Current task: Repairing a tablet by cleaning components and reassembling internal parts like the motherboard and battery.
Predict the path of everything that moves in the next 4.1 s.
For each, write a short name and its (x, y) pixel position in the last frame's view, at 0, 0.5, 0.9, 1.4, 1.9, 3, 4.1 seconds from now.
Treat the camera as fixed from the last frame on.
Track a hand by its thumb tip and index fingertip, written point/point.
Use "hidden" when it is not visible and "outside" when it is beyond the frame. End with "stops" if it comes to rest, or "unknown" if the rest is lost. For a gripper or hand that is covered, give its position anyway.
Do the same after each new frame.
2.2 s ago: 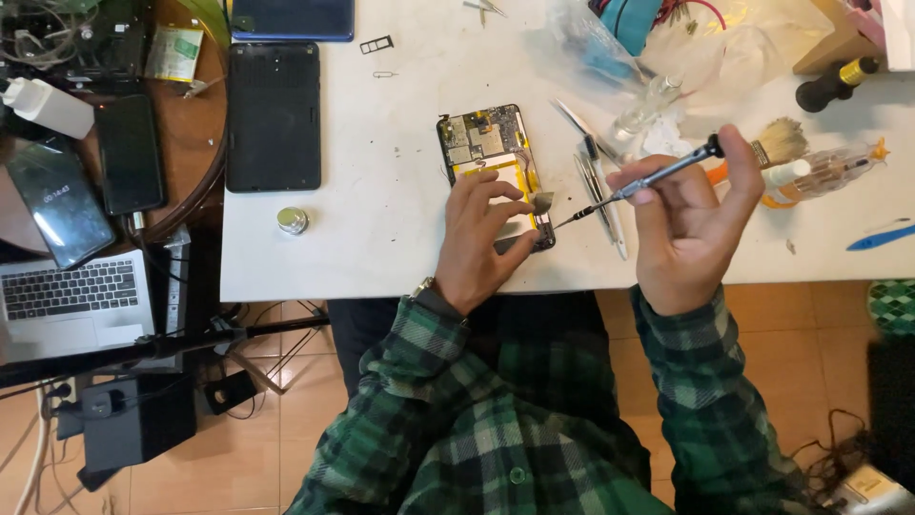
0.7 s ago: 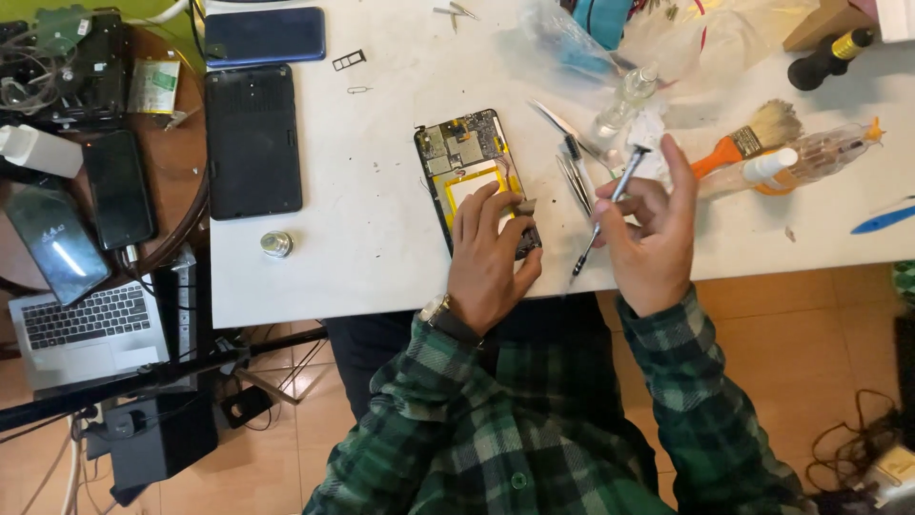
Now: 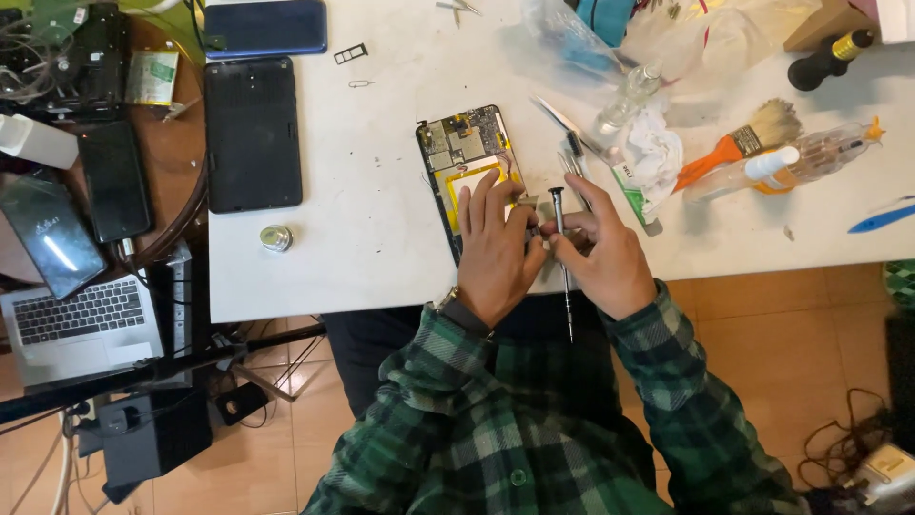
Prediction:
precision screwdriver: (563, 260) (563, 257) (588, 213) (557, 216) (541, 220) (527, 234) (531, 218)
left hand: (537, 238)/(532, 228) (520, 234)/(532, 228) (489, 251)/(498, 229) (490, 262)/(501, 234) (489, 264)/(501, 238) (489, 265)/(507, 247) (437, 248)/(472, 216)
right hand: (560, 238)/(570, 173) (561, 237)/(572, 172) (592, 209)/(648, 145) (559, 222)/(617, 172) (544, 225)/(590, 174) (528, 239)/(562, 199) (524, 230)/(565, 189)

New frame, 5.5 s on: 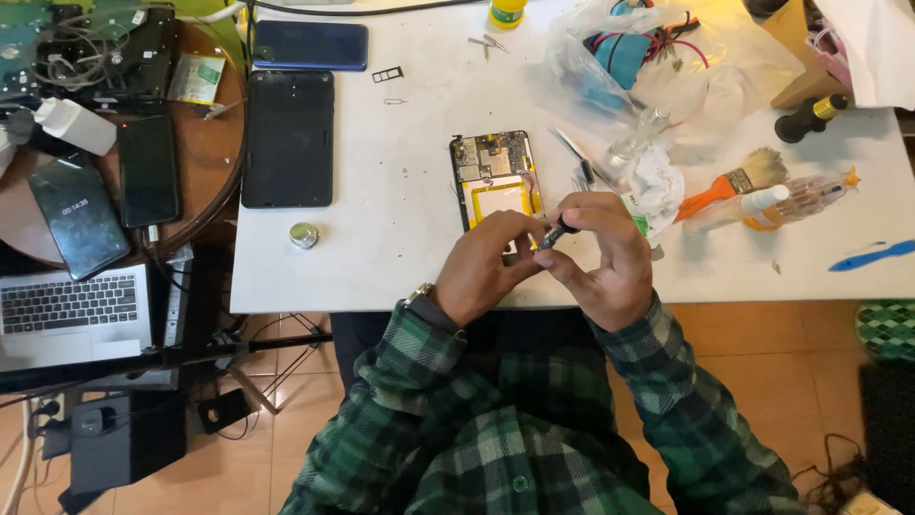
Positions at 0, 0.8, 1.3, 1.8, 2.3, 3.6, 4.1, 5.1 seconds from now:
precision screwdriver: (553, 236) (547, 234) (542, 239) (548, 231) (539, 234) (529, 249) (524, 252) (524, 262)
left hand: (546, 261)/(549, 233) (549, 263)/(541, 256) (544, 262)/(544, 254) (523, 251)/(532, 232) (510, 256)/(522, 246) (508, 262)/(519, 253) (517, 266)/(528, 258) (522, 273)/(535, 249)
right hand: (539, 253)/(567, 211) (546, 241)/(560, 205) (528, 241)/(559, 211) (564, 226)/(578, 191) (562, 225)/(575, 188) (541, 242)/(557, 217) (528, 244)/(537, 222) (540, 256)/(543, 225)

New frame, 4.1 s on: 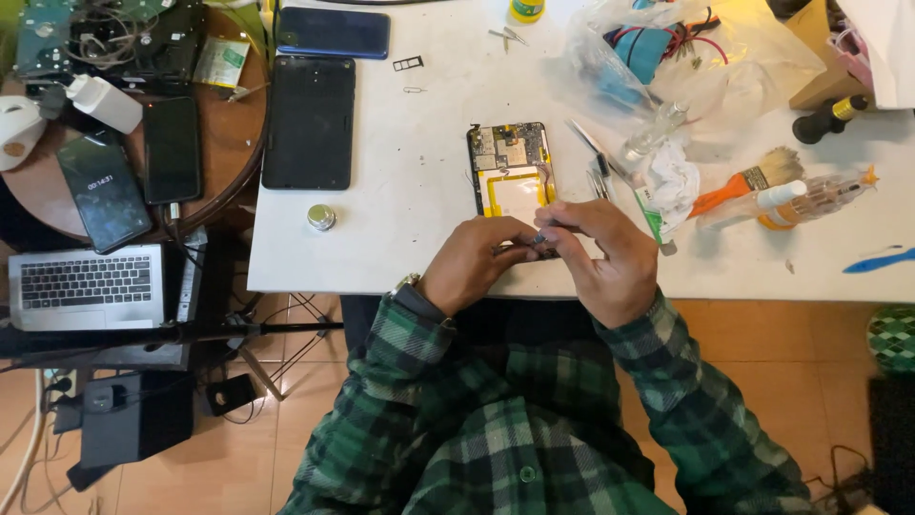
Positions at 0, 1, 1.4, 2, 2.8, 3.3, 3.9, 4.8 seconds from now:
precision screwdriver: (543, 233) (543, 242) (545, 232) (555, 236) (551, 229) (557, 227) (560, 221) (545, 224)
left hand: (533, 252)/(544, 244) (538, 258)/(552, 234) (549, 254)/(530, 240) (554, 262)/(541, 235) (536, 254)/(539, 236) (529, 254)/(547, 240) (491, 212)/(491, 212) (452, 206)/(458, 208)
right hand: (547, 226)/(557, 204) (560, 236)/(564, 205) (577, 230)/(561, 199) (552, 215)/(578, 196) (557, 221)/(554, 190) (559, 226)/(562, 196) (546, 229)/(554, 186) (548, 232)/(557, 179)

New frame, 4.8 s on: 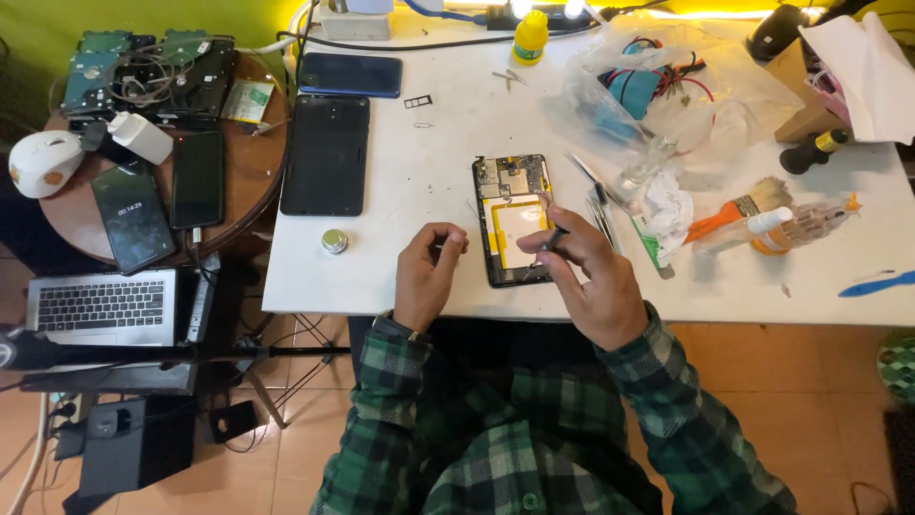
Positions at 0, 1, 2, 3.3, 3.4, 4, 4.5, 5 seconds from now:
precision screwdriver: (543, 249) (526, 246) (584, 205) (571, 235) (567, 242) (558, 245) (571, 236) (558, 246)
left hand: (456, 233)/(463, 236) (449, 236)/(458, 232) (506, 286)/(493, 252) stops
right hand: (547, 256)/(554, 208) (530, 251)/(550, 196) (580, 207)/(624, 156) (567, 243)/(617, 188) (555, 256)/(608, 200) (568, 253)/(593, 212) (580, 238)/(618, 199) (548, 247)/(588, 211)

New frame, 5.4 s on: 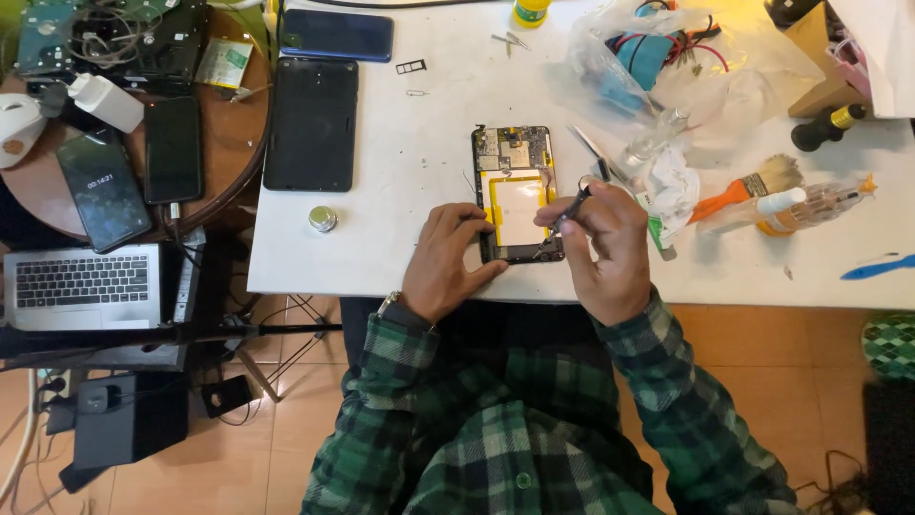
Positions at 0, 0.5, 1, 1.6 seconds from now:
right hand: (566, 227)/(597, 182) (576, 224)/(618, 175) (560, 227)/(603, 179) (557, 229)/(585, 196)

